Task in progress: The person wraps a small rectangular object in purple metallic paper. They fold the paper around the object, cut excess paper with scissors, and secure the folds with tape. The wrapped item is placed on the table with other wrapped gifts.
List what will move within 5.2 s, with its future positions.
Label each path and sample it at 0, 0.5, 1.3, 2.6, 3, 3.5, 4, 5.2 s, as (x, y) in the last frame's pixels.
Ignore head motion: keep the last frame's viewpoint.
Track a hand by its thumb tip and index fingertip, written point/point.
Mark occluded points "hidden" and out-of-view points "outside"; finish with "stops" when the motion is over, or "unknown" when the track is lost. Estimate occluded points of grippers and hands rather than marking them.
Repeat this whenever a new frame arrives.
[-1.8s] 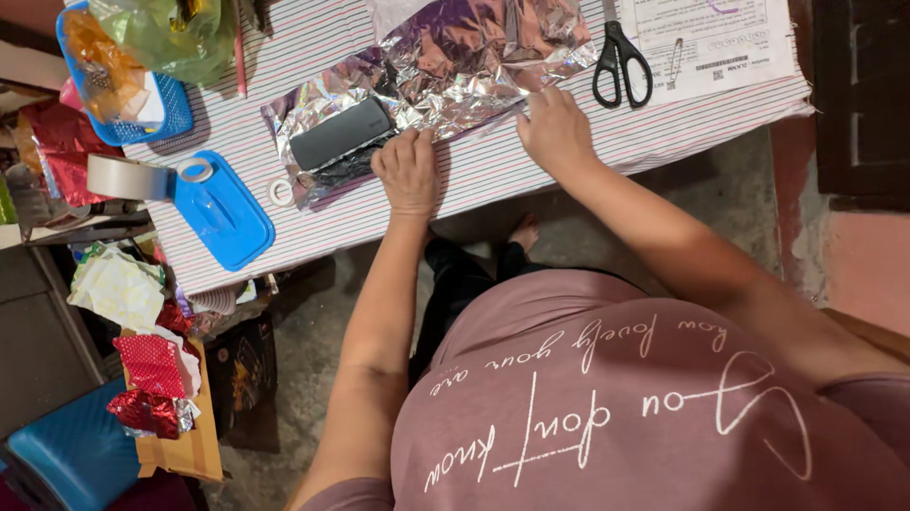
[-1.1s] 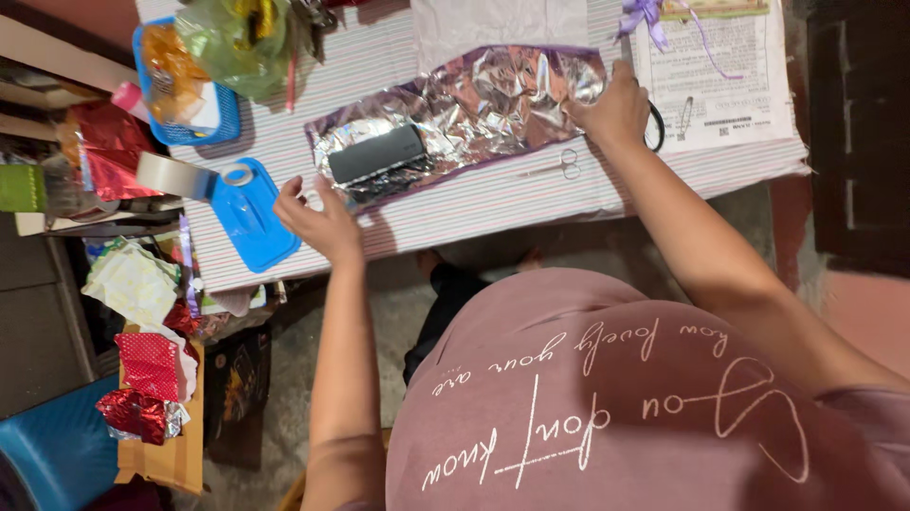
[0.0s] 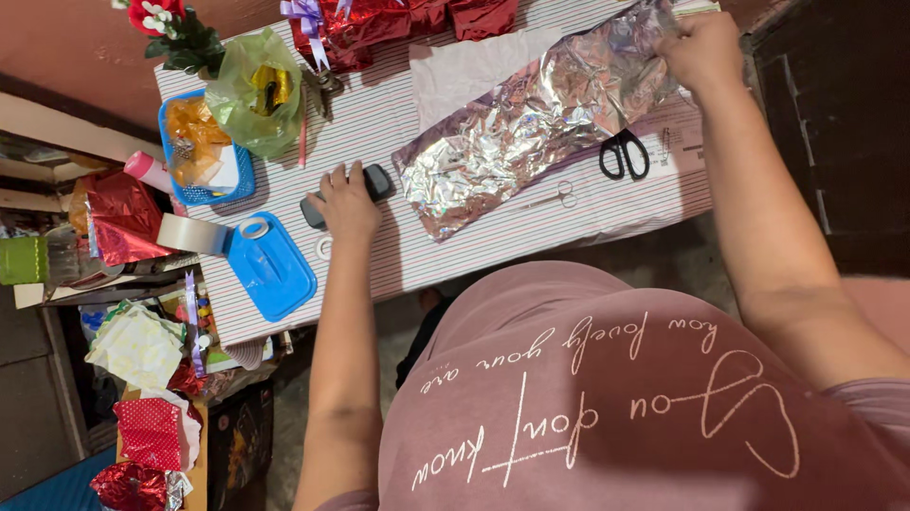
purple and silver foil sheet: (533, 121) (494, 145) (506, 151) (560, 98) (578, 104) (534, 146) (512, 164) (505, 145)
left hand: (365, 199)/(356, 160) (426, 201)/(398, 194) (458, 103)/(454, 85) (526, 38)/outside (498, 69)/(511, 59) (485, 104)/(485, 113) (496, 148)/(493, 152) (499, 181)/(488, 141)
right hand: (661, 43)/(666, 41) (496, 150)/(502, 126) (563, 144)/(609, 100) (641, 68)/(651, 72) (628, 47)/(652, 37) (593, 101)/(598, 53) (602, 90)/(596, 93) (554, 200)/(551, 180)

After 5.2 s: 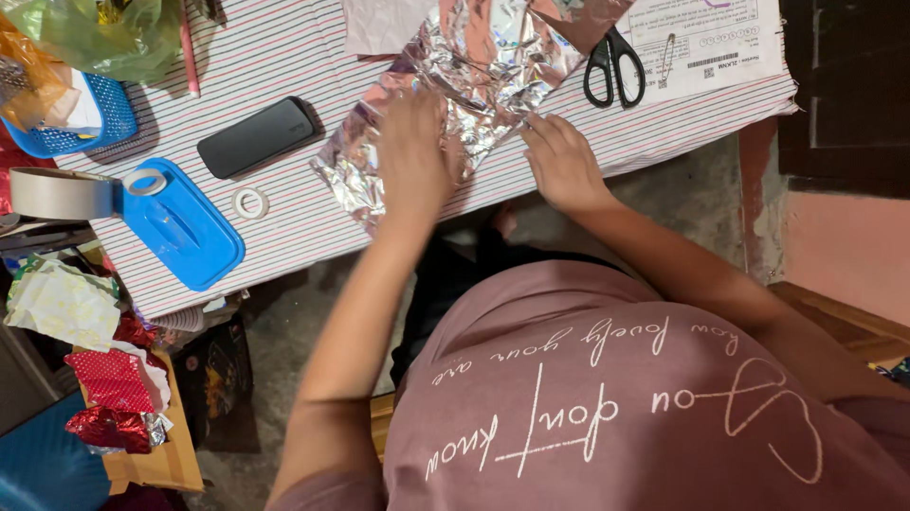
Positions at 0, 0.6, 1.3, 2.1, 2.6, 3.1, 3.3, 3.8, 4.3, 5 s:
purple and silver foil sheet: (462, 88) (445, 91) (445, 92) (445, 92) (445, 92) (445, 92) (445, 92) (474, 70) (482, 95) (436, 57)
small silver scissors: (527, 164) (527, 164) (540, 139) (564, 136) (524, 146) (521, 132) (522, 133) (573, 121) (532, 135) (473, 156)
left hand: (455, 139)/(433, 92) (464, 153)/(465, 115) (466, 160)/(468, 137) (467, 155)/(467, 136) (468, 157)/(468, 142) (468, 157)/(467, 141) (474, 157)/(464, 139) (452, 18)/outside outside (348, 117)/(345, 110)
right hand: (528, 154)/(523, 128) (558, 172)/(535, 147) (559, 162)/(560, 142) (560, 175)/(571, 157) (529, 168)/(513, 148) (532, 136)/(502, 128) (538, 144)/(512, 135) (547, 128)/(555, 127) outside (472, 168)/(467, 170)

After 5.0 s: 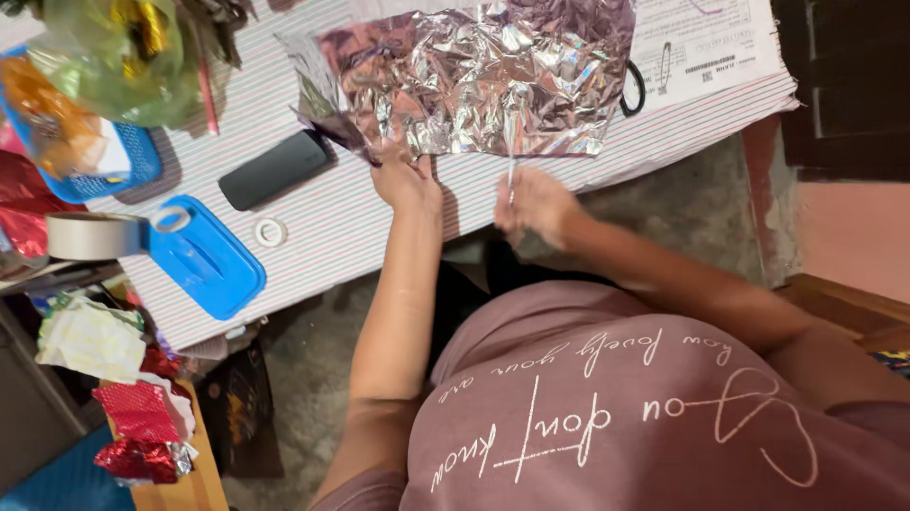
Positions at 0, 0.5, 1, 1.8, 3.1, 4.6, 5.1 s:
purple and silver foil sheet: (466, 82) (474, 92) (476, 99) stops
small silver scissors: (510, 173) (502, 202) (490, 202) (485, 191) (481, 179) (476, 160) (477, 150)
left hand: (387, 141)/(382, 136) (475, 150)/(470, 154) (476, 159)/(470, 153) (473, 161)/(476, 162) (473, 159)/(468, 164) (475, 132)/(464, 142) (473, 136)/(464, 150)
right hand: (511, 184)/(505, 187) (499, 223)/(496, 232) (486, 224)/(481, 231) (479, 206)/(471, 214) (474, 189)/(464, 195) (468, 170)/(466, 184) (470, 164)/(467, 181)

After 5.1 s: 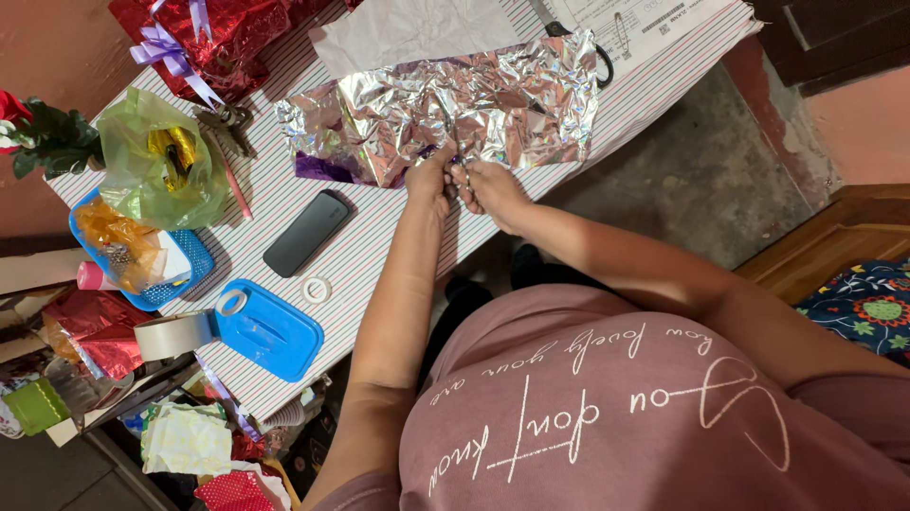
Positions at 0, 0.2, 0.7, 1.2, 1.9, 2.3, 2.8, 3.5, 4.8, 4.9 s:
small silver scissors: (458, 153) (456, 150) (459, 147) (457, 145) (454, 137) (452, 134) (453, 128) (454, 118) (452, 103) (454, 125)
left hand: (452, 142)/(448, 157) (453, 145)/(448, 158) (438, 135)/(433, 145) (438, 139)/(436, 152) (439, 142)/(439, 149) (440, 145)/(438, 151) (440, 144)/(441, 154) (439, 144)/(443, 153) (444, 148)/(439, 153) (440, 155)/(435, 162)
right hand: (455, 167)/(457, 185) (454, 164)/(456, 181) (454, 163)/(462, 180) (451, 157)/(458, 174) (451, 147)/(456, 163) (450, 144)/(455, 160) (449, 135)/(456, 154) (444, 127)/(453, 144) (447, 110)/(456, 128) (451, 134)/(460, 152)

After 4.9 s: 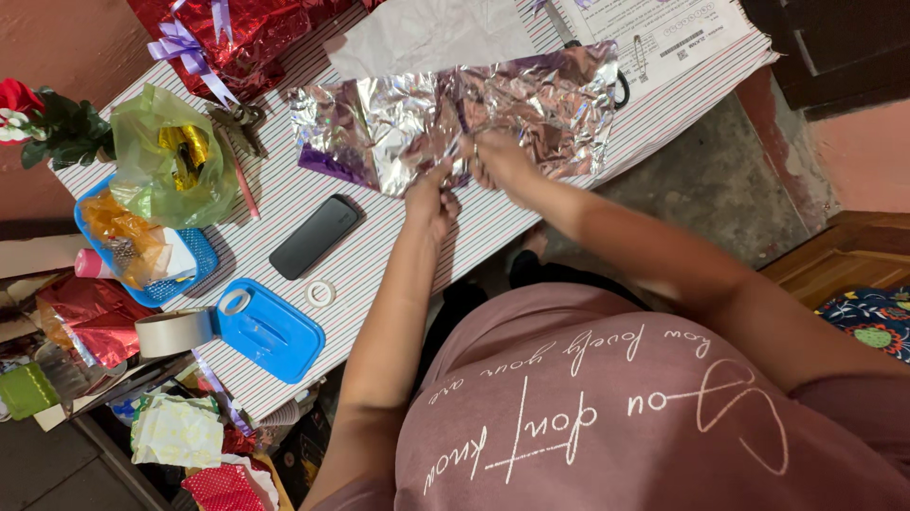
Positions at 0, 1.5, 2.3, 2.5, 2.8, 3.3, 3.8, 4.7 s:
purple and silver foil sheet: (458, 122) (457, 143) (457, 141) (458, 140) (531, 125) (531, 125) (531, 125) (527, 152)
purple and silver foil offcut: hidden hidden hidden hidden (363, 145) (365, 138) (400, 125) (367, 125)
small silver scissors: (465, 131) (457, 145) (457, 135) (458, 132) (547, 77) outside outside (632, 21)
white tissue paper sheet: (418, 33) (418, 33) (418, 33) (418, 33) (418, 33) (418, 33) outside outside
left hand: (448, 159)/(443, 166) (442, 192)/(442, 202) (444, 189)/(442, 197) (444, 189)/(441, 198) (405, 176)/(408, 183) (415, 197)/(420, 204) (444, 183)/(448, 188) (373, 179)/(378, 181)
right hand: (461, 140)/(469, 158) (456, 158)/(462, 177) (458, 144)/(460, 163) (457, 151)/(461, 167) (546, 114)/(541, 108) (582, 4)/outside outside (554, 80)/(543, 69)

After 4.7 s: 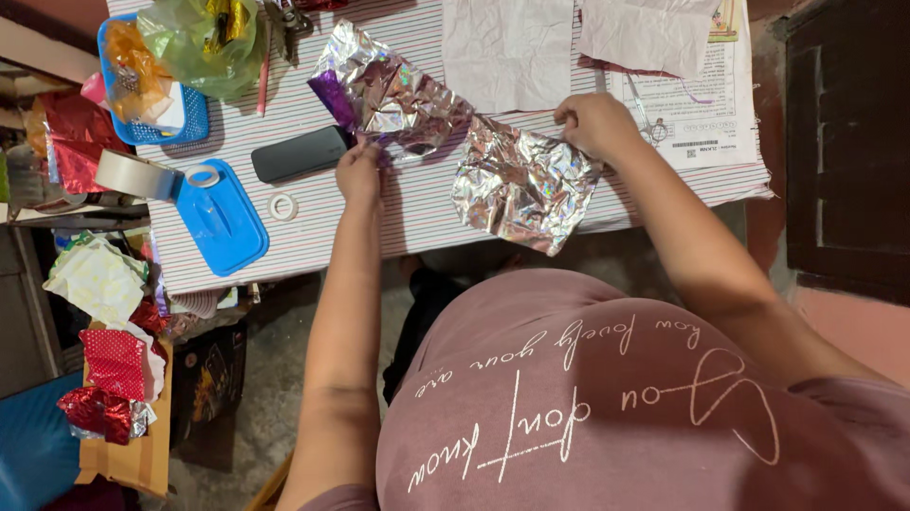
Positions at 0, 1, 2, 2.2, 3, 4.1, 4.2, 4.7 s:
dark gray rectangular case: (300, 155) (300, 155) (300, 155) (300, 155) (298, 161) (410, 115) stops
purple and silver foil sheet: (525, 185) (567, 118) (523, 96) (491, 91) (439, 98) (440, 121) (437, 121) (421, 125)
purple and silver foil offcut: (388, 97) (370, 70) outside outside hidden hidden hidden hidden
left hand: (374, 146)/(378, 150) (422, 134)/(377, 101) outside outside (262, 56)/(208, 41) (410, 91)/(400, 72) (406, 88)/(401, 74) (397, 133)/(384, 56)
right hand: (565, 126)/(560, 114) (618, 108)/(626, 96) (551, 56)/(545, 46) (518, 52)/(512, 42) (345, 173)/(319, 137) (458, 136)/(432, 93) (457, 137)/(430, 93) (439, 116)/(422, 58)

